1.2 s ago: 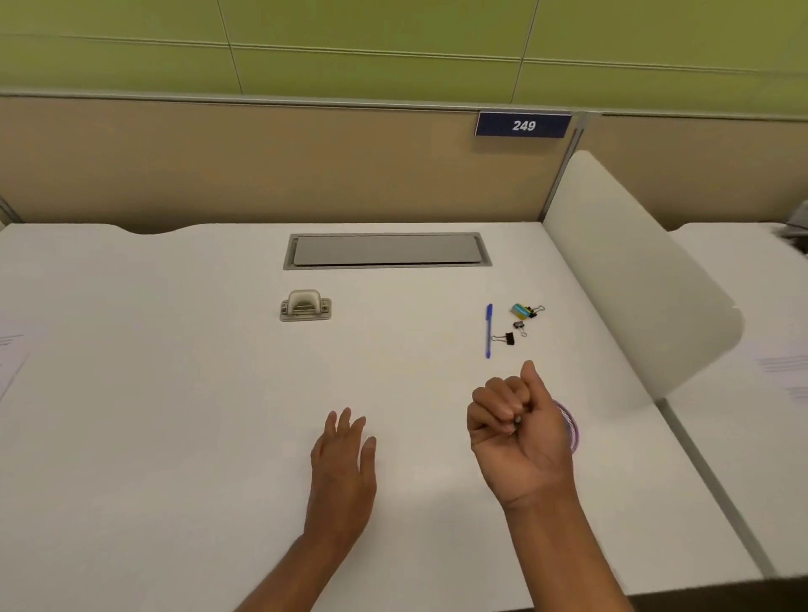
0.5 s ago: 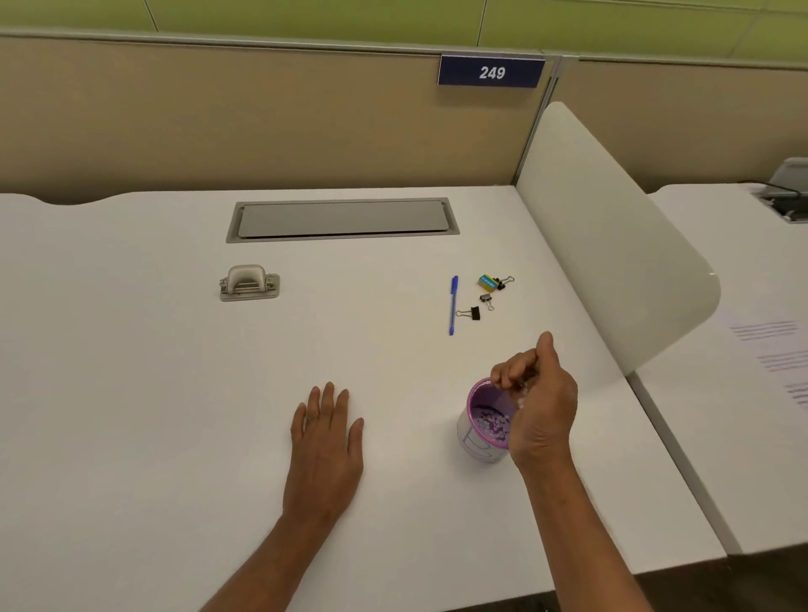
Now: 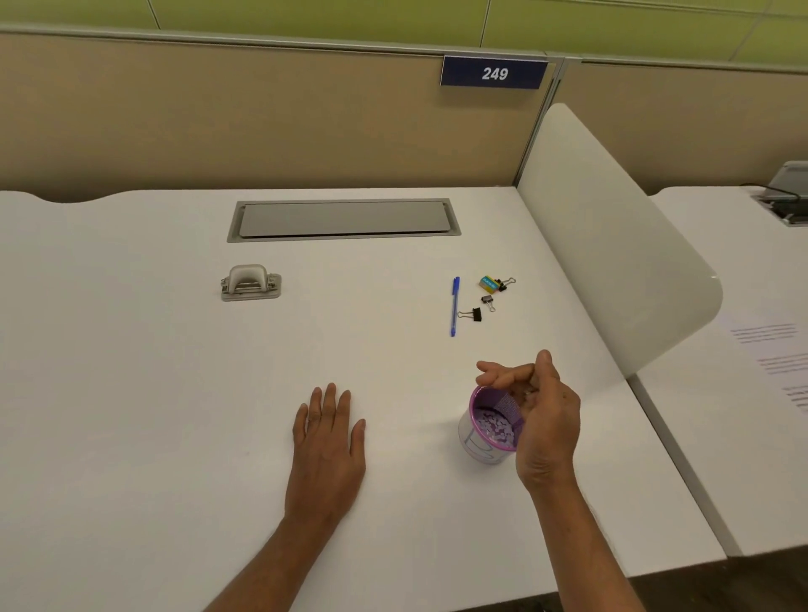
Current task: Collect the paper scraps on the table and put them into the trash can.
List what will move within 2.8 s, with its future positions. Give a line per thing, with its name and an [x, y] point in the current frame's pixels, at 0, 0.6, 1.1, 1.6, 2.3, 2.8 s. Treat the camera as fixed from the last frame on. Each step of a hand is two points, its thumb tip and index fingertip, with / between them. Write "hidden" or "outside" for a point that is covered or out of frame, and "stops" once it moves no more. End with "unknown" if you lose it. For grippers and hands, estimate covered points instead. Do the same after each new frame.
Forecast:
right hand: [545, 356]/[497, 388] [546, 368]/[500, 355] [523, 380]/[483, 364] [544, 377]/[499, 361] [512, 417]/[505, 356] [544, 388]/[537, 355]

